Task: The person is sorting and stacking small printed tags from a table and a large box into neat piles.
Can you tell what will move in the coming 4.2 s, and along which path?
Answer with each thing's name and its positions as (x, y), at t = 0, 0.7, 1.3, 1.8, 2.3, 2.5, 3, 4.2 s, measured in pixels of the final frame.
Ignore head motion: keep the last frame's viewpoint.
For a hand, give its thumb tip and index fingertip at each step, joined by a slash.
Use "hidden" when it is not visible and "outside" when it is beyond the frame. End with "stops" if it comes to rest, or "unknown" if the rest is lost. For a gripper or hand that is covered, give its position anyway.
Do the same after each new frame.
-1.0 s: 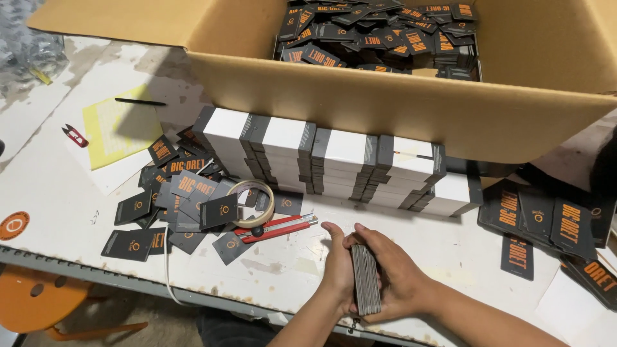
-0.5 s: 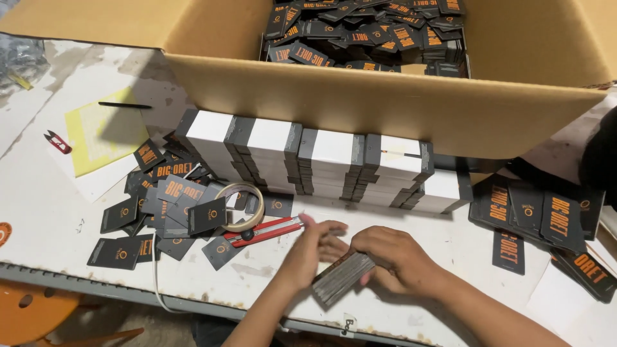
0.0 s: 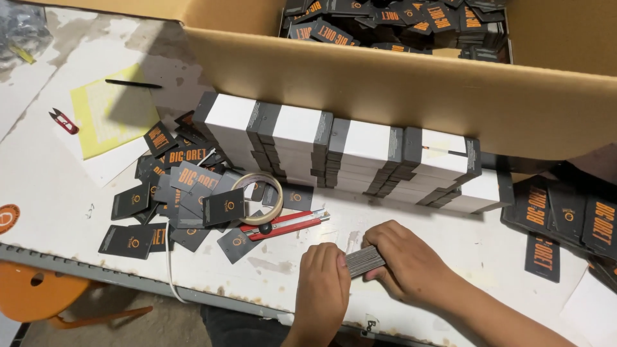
stack of black printed tags: (359, 263) (357, 264) (361, 267) (359, 270) (391, 277) (392, 265) (370, 255) (370, 247)
left hand: (341, 258)/(344, 266) (349, 257)/(345, 270) (366, 282)/(344, 266) (363, 274)/(347, 267) (400, 299)/(396, 278) (402, 276)/(406, 270) (365, 259)/(365, 238) (355, 254)/(349, 237)
right hand: (363, 272)/(366, 250) (368, 267)/(365, 225) (370, 266)/(366, 254) (382, 278)/(360, 251) (418, 284)/(388, 262) (413, 268)/(382, 235) (380, 260)/(376, 230) (396, 234)/(395, 222)

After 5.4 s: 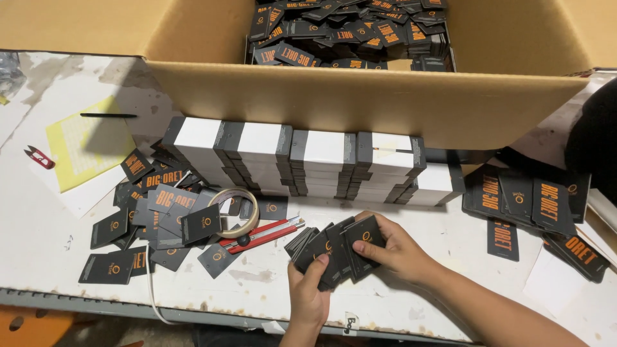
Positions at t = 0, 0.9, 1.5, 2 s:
right hand: (355, 244)/(352, 232) (366, 233)/(362, 222) stops

